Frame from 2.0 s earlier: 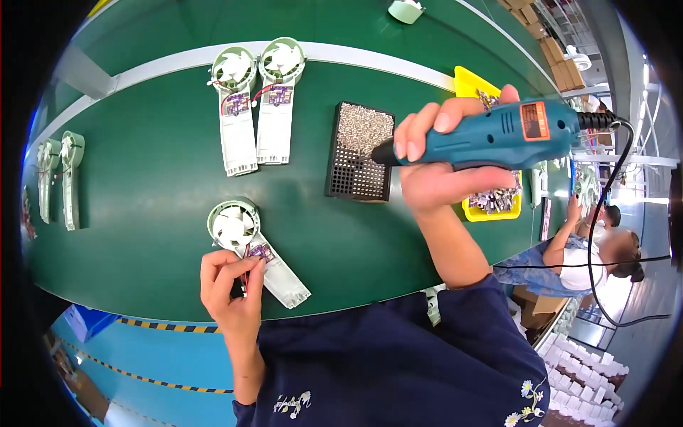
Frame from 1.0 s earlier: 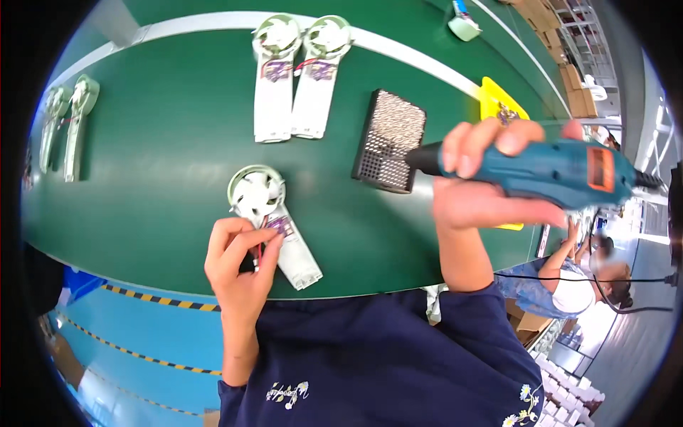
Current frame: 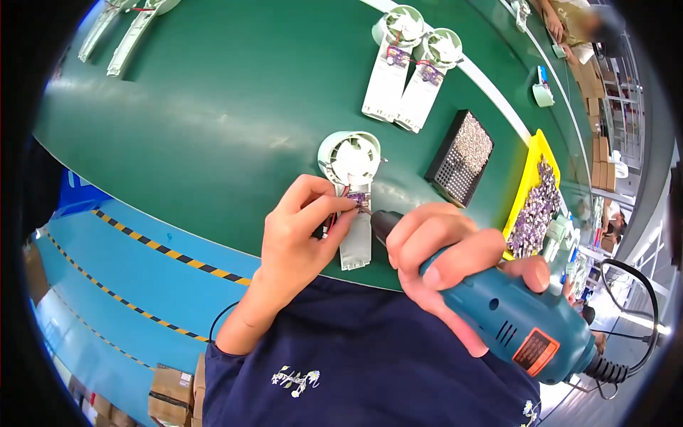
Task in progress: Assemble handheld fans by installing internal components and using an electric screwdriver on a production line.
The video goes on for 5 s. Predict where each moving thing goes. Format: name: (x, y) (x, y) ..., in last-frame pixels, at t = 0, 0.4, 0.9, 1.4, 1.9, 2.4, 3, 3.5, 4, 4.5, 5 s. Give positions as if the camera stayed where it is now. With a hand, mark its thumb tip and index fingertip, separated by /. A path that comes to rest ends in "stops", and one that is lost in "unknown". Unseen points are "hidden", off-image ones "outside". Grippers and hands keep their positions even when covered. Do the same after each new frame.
teal electric screwdriver: (496, 307) (565, 191) (517, 195) stops
pale green handheld fan body: (353, 197) (371, 214) (477, 217) (505, 204) (505, 157) (524, 51) outside outside stops
pale green handheld fan body: (428, 80) (428, 80) (428, 80) (428, 80) (428, 80) (428, 80) (428, 80) (428, 80) (428, 79) (447, 85) (499, 55)
left hand: (348, 212)/(347, 203) (348, 204)/(346, 196) (396, 209)/(401, 197) (426, 200)/(439, 190) (425, 148)/(428, 137) (454, 89)/(462, 76) (320, 27)/(317, 35) (356, 1)/(352, 1) (412, 75)/(407, 67) (422, 75)/(419, 69) (476, 85)/(475, 74)
right hand: (467, 358)/(531, 271) (587, 212)/(567, 144) (484, 203)/(502, 186) (424, 208)/(421, 186) (441, 163)/(430, 142) (469, 66)/(459, 70) outside (496, 45)/(492, 41) (397, 107)/(450, 80) (445, 89)/(423, 80) (483, 70)/(470, 74)

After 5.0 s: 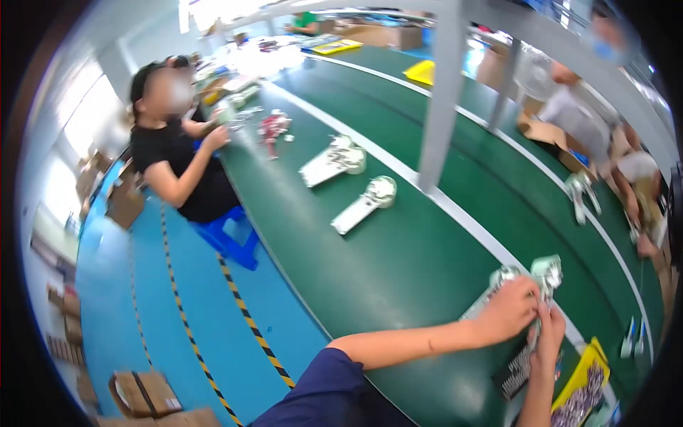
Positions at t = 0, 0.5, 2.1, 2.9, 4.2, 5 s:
pale green handheld fan body: (542, 297) (559, 192) (548, 176) stops
pale green handheld fan body: (491, 290) (491, 290) (491, 294) (522, 289) (578, 202) (578, 202)
left hand: (532, 313)/(532, 307) (473, 239)/(470, 242) (485, 291)/(485, 284) (506, 298)/(506, 293) (504, 291)/(506, 284) (332, 194)/(327, 174)
right hand: (543, 300)/(536, 303) (550, 195)/(550, 207) (486, 300)/(480, 296) (509, 291)/(501, 300) (546, 206)/(547, 202) (362, 229)/(360, 238)

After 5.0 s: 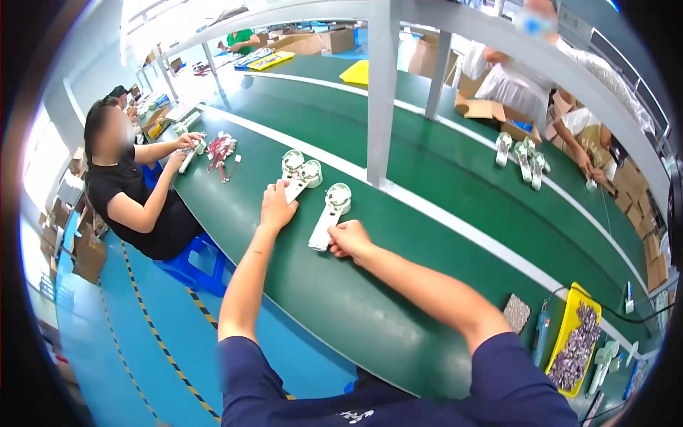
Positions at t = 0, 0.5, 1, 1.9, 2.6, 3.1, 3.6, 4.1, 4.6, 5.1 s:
teal electric screwdriver: (541, 332) (541, 332) (541, 332) (541, 332) (541, 332) (541, 332) (541, 332) (541, 332) (570, 326) (561, 322)
pale green handheld fan body: (330, 217) (421, 288) (458, 306) (460, 331) (455, 332) stops
pale green handheld fan body: (299, 181) (370, 264) (404, 287) stops
pale green handheld fan body: (288, 172) (359, 245) (392, 266) stops
small purple circuit board: hidden hidden hidden (570, 341) (454, 337) stops
left hand: (293, 201)/(285, 183) (358, 283)/(351, 262) (424, 317)/(439, 298) (436, 330)/(437, 328) (441, 331)/(444, 327) (441, 333)/(445, 328) (443, 339)/(446, 333) (441, 346)/(446, 338) (438, 345)/(442, 338) (435, 345)/(439, 339)
right hand: (328, 230)/(329, 239) (417, 307)/(415, 314) (504, 354)/(506, 341) (564, 344)/(566, 335) (458, 346)/(459, 332) (457, 347)/(458, 335) (455, 346)/(458, 335) (541, 342)/(550, 334) (585, 336)/(568, 325) (576, 355)/(575, 303)

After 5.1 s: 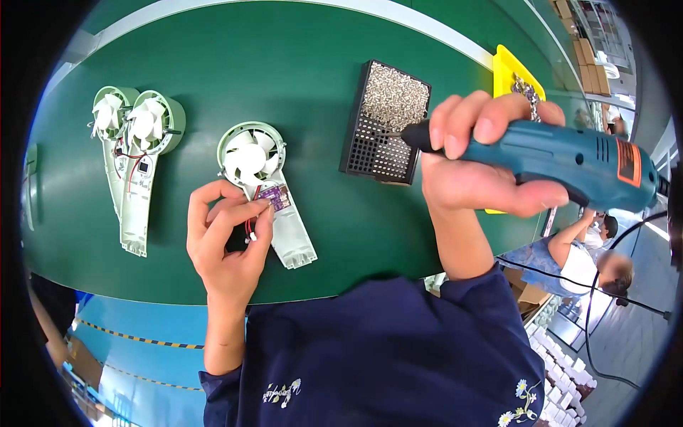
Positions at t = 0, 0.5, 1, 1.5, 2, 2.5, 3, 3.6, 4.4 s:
teal electric screwdriver: (539, 157) (530, 147) (547, 196) (418, 319) (371, 354) (557, 143) (495, 125) (466, 136) (466, 136)
pale green handheld fan body: (270, 195) (272, 194) (273, 193) (278, 191) (282, 192) (287, 149) (298, 63) stops
pale green handheld fan body: (143, 171) (143, 171) (143, 171) (143, 171) (143, 171) (143, 171) (143, 171) (148, 170) (233, 212)
small purple circuit board: (274, 199) (276, 197) (277, 196) (284, 191) (289, 191) (293, 143) (298, 53) stops
right hand: (567, 239)/(559, 103) (546, 226)/(518, 88) (557, 294)/(592, 133) (433, 399)/(433, 284) (399, 397)/(328, 330) (599, 175)/(580, 84) (468, 140)/(495, 123) (517, 128)/(526, 124) (316, 228)/(295, 192)

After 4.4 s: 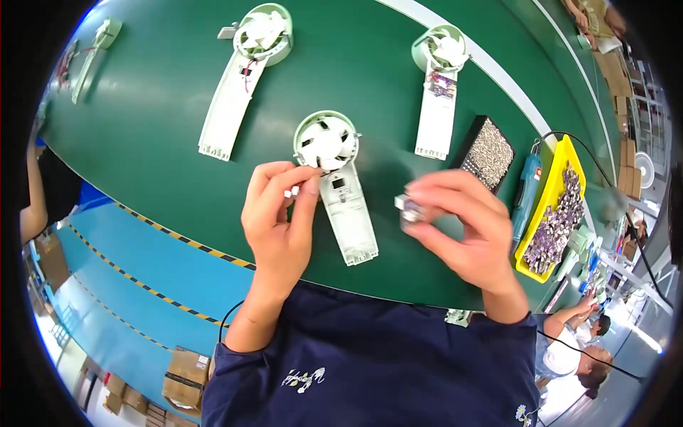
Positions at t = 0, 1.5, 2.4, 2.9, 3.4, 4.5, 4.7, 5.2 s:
teal electric screwdriver: (526, 195) (526, 195) (522, 197) (581, 240) (577, 219) (488, 288) (496, 274) (442, 319)
pale green handheld fan body: (338, 187) (342, 189) (324, 187) (323, 184) (329, 184) (345, 186) (348, 184) (352, 187)
small purple circuit board: (410, 208) (347, 197) (326, 191) (325, 187) (330, 188) (351, 188) (354, 187) (359, 189)
left hand: (316, 185)/(315, 174) (337, 202)/(333, 185) (320, 201)/(318, 190) (316, 196)/(315, 184) (322, 198)/(320, 187) (338, 199)/(339, 184) stops
right hand: (414, 230)/(418, 193) (356, 207)/(348, 185) (512, 204)/(531, 202) (586, 302)/(611, 214) (576, 282)/(597, 183) (512, 370)/(555, 258) (518, 364)/(535, 234) (449, 371)/(438, 306)

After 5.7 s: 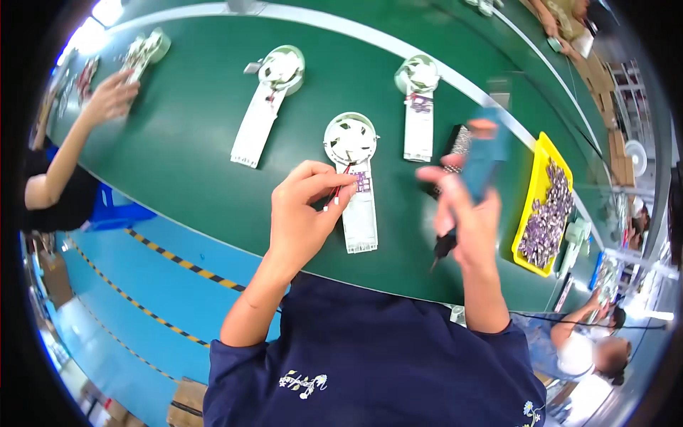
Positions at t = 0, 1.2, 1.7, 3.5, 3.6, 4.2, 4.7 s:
teal electric screwdriver: (474, 179) (517, 185) (511, 191) stops
pale green handheld fan body: (356, 183) (370, 82) (387, 81) stops
pale green handheld fan body: (266, 105) (266, 105) (266, 105) (309, 146) (310, 148) (366, 201) (379, 202)
small purple circuit board: (361, 183) (374, 77) (390, 77) stops
small purple circuit board: hidden hidden hidden (466, 219) (462, 221) (379, 257) (365, 268)
left hand: (352, 192)/(352, 181) (350, 78)/(349, 75) (218, 94)/(209, 66) (314, 143)/(311, 135) (315, 145)/(313, 137) (352, 194)/(352, 187) (370, 211)/(370, 208)
right hand: (454, 178)/(448, 160) (495, 187)/(497, 186) (541, 180)/(551, 173) (472, 223)/(466, 207) (466, 227)/(462, 208) (373, 271)/(374, 247) (361, 275)/(364, 250)

